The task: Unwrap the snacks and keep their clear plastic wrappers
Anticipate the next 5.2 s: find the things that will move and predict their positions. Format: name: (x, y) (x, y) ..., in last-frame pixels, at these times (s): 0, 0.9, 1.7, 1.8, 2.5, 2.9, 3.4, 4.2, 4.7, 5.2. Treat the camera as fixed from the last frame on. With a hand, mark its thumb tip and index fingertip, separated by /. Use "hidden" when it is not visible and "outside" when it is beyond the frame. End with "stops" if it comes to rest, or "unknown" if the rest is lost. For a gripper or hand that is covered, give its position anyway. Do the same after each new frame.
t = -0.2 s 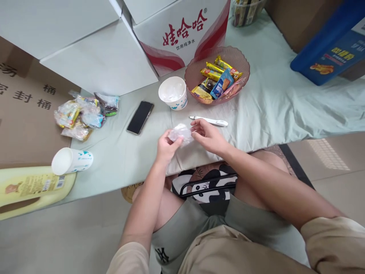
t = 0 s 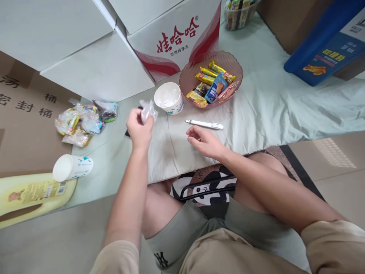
clear plastic wrapper: (148, 111) (170, 105) (169, 101) (169, 101) (169, 101) (169, 101) (169, 101) hidden hidden hidden
clear plastic wrapper: (106, 110) (106, 110) (105, 113) (106, 111) (118, 117) (193, 133) (179, 141) (166, 133) (153, 133) (167, 138)
dark brown snack packets: (105, 110) (105, 110) (105, 113) (106, 112) (121, 118) (194, 132) (181, 141) (167, 133) (155, 133) (170, 138)
white craft knife: (205, 124) (205, 124) (205, 124) (205, 124) (205, 124) (205, 124) (205, 124) (181, 138) (195, 128) (205, 127)
left hand: (152, 115)/(145, 118) (178, 108)/(179, 106) (111, 128)/(103, 116) (120, 125)/(110, 111) (131, 138)/(127, 126) (192, 158)/(192, 148) (180, 151)/(175, 131) (174, 142)/(157, 126) (161, 140)/(144, 128) (170, 141)/(167, 139)
right hand: (189, 138)/(187, 136) (190, 142)/(185, 145) (191, 146)/(190, 147) (191, 145)/(190, 147) (185, 143)/(185, 142) (189, 129)/(192, 124) (184, 135)/(185, 126) (179, 143)/(178, 141) (194, 133)/(193, 131) (194, 134)/(191, 130)

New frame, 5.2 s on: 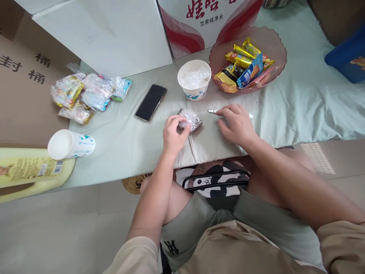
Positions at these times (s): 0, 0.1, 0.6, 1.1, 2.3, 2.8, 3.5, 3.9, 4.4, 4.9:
clear plastic wrapper: (189, 120) (191, 122) (191, 125) (197, 125) (198, 141) (204, 143) (202, 155) (206, 149) (207, 142) (207, 139)
dark brown snack packets: (190, 122) (193, 123) (204, 128) (202, 126) (197, 136) (197, 136) (197, 141) (203, 140) (240, 119) (224, 55)
left hand: (190, 125)/(186, 122) (182, 119)/(181, 121) (173, 117)/(172, 122) (166, 120)/(168, 123) (179, 146)/(181, 144) (186, 161)/(187, 160) (186, 139)/(189, 139) (189, 133)/(185, 134) (181, 125)/(180, 126) (183, 124)/(182, 126)
right hand: (218, 120)/(213, 116) (213, 126)/(208, 119) (217, 125)/(211, 121) (222, 130)/(216, 120) unknown

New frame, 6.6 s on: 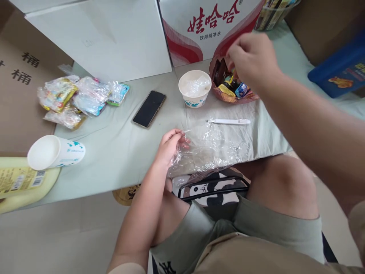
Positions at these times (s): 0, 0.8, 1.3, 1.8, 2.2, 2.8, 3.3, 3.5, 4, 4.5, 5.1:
clear plastic wrapper: (210, 148) (211, 144) (209, 142) (203, 134) (197, 139) (195, 138) (198, 137) (197, 136) (193, 126) (217, 171) (216, 155)
left hand: (183, 134)/(183, 136) (176, 122)/(184, 118) (167, 119)/(164, 127) (171, 121)/(160, 114) (165, 120)/(151, 110) (163, 130)/(161, 126) (156, 123)/(156, 131) (158, 119)/(157, 127) (163, 121)/(158, 126) (187, 131)/(182, 133) (164, 112)/(178, 122)
right hand: (234, 57)/(229, 65) (226, 113)/(231, 118) (235, 105)/(236, 116) (245, 102)/(243, 97) (226, 122)/(229, 107) (227, 125)/(224, 120) (232, 119)/(232, 119) (227, 123)/(229, 112) (228, 126)/(232, 105) (215, 140)/(208, 128) (211, 138)/(216, 141)

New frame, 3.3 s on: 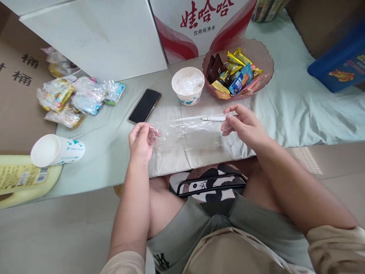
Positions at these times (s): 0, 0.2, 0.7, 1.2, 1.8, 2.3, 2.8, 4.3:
clear plastic wrapper: (190, 135) (189, 134) (185, 124) (209, 168) (208, 153) (200, 144) (191, 143) (200, 136)
left hand: (148, 122)/(149, 129) (151, 118)/(151, 125) (156, 120)/(152, 124) (180, 130)/(175, 132) (155, 111)/(170, 121) (192, 126)/(193, 123) (193, 132)/(192, 131) (184, 121)/(183, 125)
right hand: (222, 117)/(224, 116) (218, 121)/(222, 110) (219, 124)/(224, 102) (205, 138)/(200, 126) (202, 136)/(207, 139) (211, 129)/(213, 119) (215, 127)/(215, 124) (203, 126)/(209, 129)

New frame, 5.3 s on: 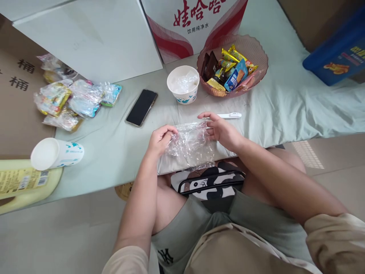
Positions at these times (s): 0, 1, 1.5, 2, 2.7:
clear plastic wrapper: (191, 143) (186, 128) (189, 135) (190, 129) (193, 133)
left hand: (173, 133)/(176, 135) (183, 132)/(180, 129) (175, 129)/(171, 126) (180, 132)/(171, 118) (193, 133)/(195, 132)
right hand: (204, 124)/(198, 118) (198, 130)/(201, 130) (205, 127)/(198, 122) (200, 131)/(203, 115) (194, 135)/(197, 135)

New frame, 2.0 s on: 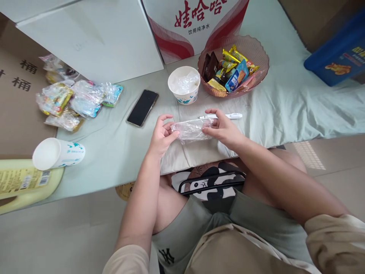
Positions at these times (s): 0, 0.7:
left hand: (182, 133)/(172, 118) (194, 133)/(196, 132)
right hand: (202, 131)/(204, 116) (196, 135)/(199, 136)

